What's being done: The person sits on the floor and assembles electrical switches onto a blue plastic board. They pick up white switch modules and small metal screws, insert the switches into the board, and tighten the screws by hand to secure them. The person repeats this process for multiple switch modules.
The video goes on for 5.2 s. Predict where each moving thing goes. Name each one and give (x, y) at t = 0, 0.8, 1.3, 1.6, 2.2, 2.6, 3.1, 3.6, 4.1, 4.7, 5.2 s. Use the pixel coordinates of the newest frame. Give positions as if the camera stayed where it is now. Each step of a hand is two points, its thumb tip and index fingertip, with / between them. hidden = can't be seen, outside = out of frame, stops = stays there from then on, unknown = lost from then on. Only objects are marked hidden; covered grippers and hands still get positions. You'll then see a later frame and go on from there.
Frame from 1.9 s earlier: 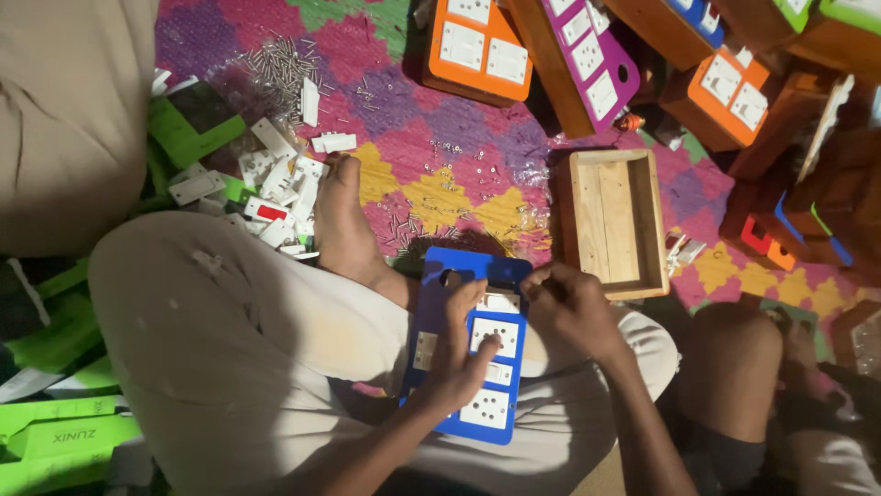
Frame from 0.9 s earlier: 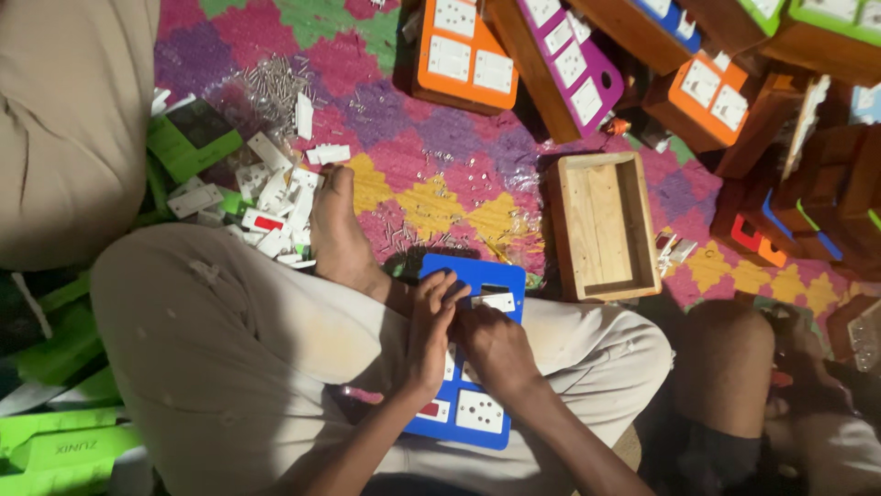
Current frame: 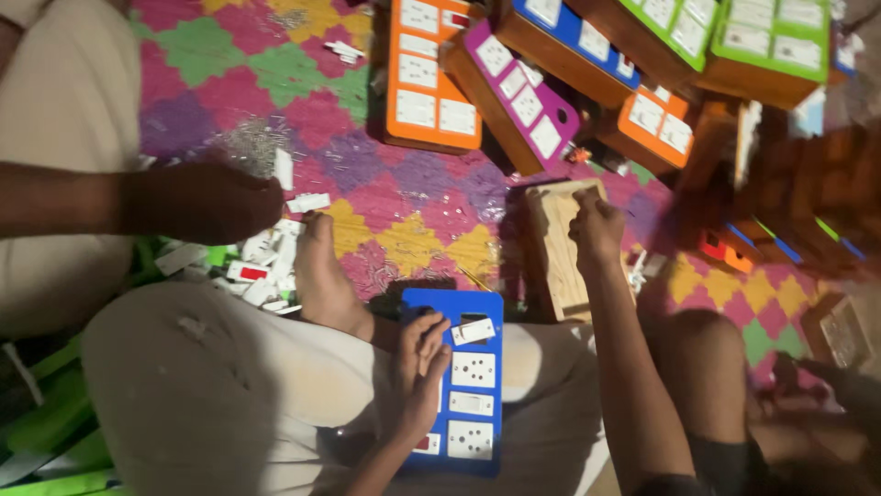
blue plastic switch board: (452, 382) (459, 383) (458, 383) (453, 380) (448, 384) (453, 384) (461, 382) (460, 381) (418, 388) (423, 413) (426, 417)
white switch module: (474, 331) hidden hidden (483, 334) (475, 341) (480, 343) (487, 341) (487, 337) (427, 324) hidden hidden
left hand: (446, 350)/(436, 318) (502, 409)/(508, 375) (508, 405)/(509, 361) (501, 405)/(494, 362) (494, 372)/(476, 329) (498, 377)/(482, 333) (515, 401)/(489, 332) (513, 409)/(500, 341) (416, 381)/(408, 338) (421, 418)/(420, 350) (425, 429)/(422, 355)
right hand: (579, 191)/(577, 202) (367, 281)/(359, 257) (366, 289)/(355, 266) (408, 262)/(409, 262) (531, 344)/(527, 341) (507, 347)/(503, 348) (509, 347)/(511, 331) (521, 334)/(518, 328) (494, 353)/(492, 352) (443, 356)/(446, 343) (446, 366)/(449, 355)

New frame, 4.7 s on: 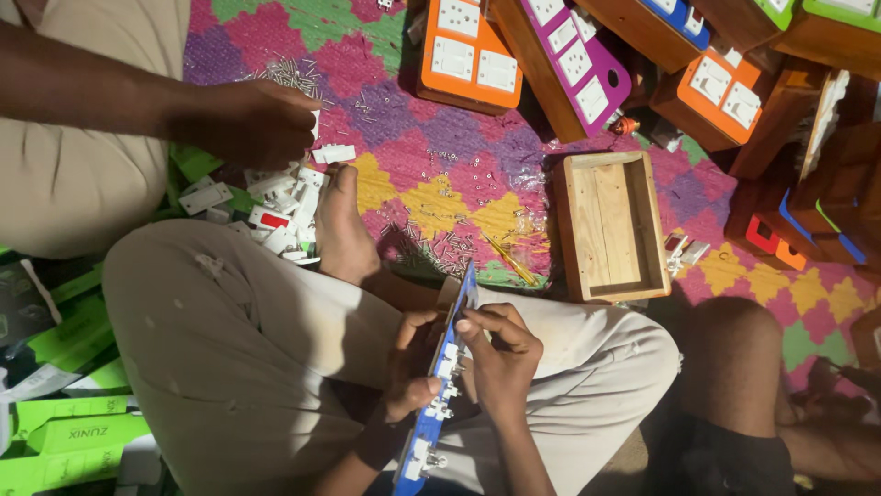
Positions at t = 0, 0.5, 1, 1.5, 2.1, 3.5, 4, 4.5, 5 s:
blue plastic switch board: (436, 379) (439, 382) (442, 386) (447, 390) (441, 386) (388, 350) (395, 346) (395, 337) (400, 345)
left hand: (434, 383)/(438, 316) (437, 394)/(440, 321) (440, 400)/(445, 325) (447, 408)/(454, 334) (447, 400)/(450, 323) (380, 339)/(405, 319) (395, 340)/(424, 334) (385, 331)/(404, 309) (396, 345)/(405, 280)
right hand: (462, 324)/(465, 311) (464, 334)/(468, 323) (468, 338)/(469, 326) (481, 329)/(479, 334) (469, 331)/(472, 323) (434, 156)/(445, 160) (429, 286)/(429, 280) (409, 281)/(410, 274) (428, 295)/(428, 285)

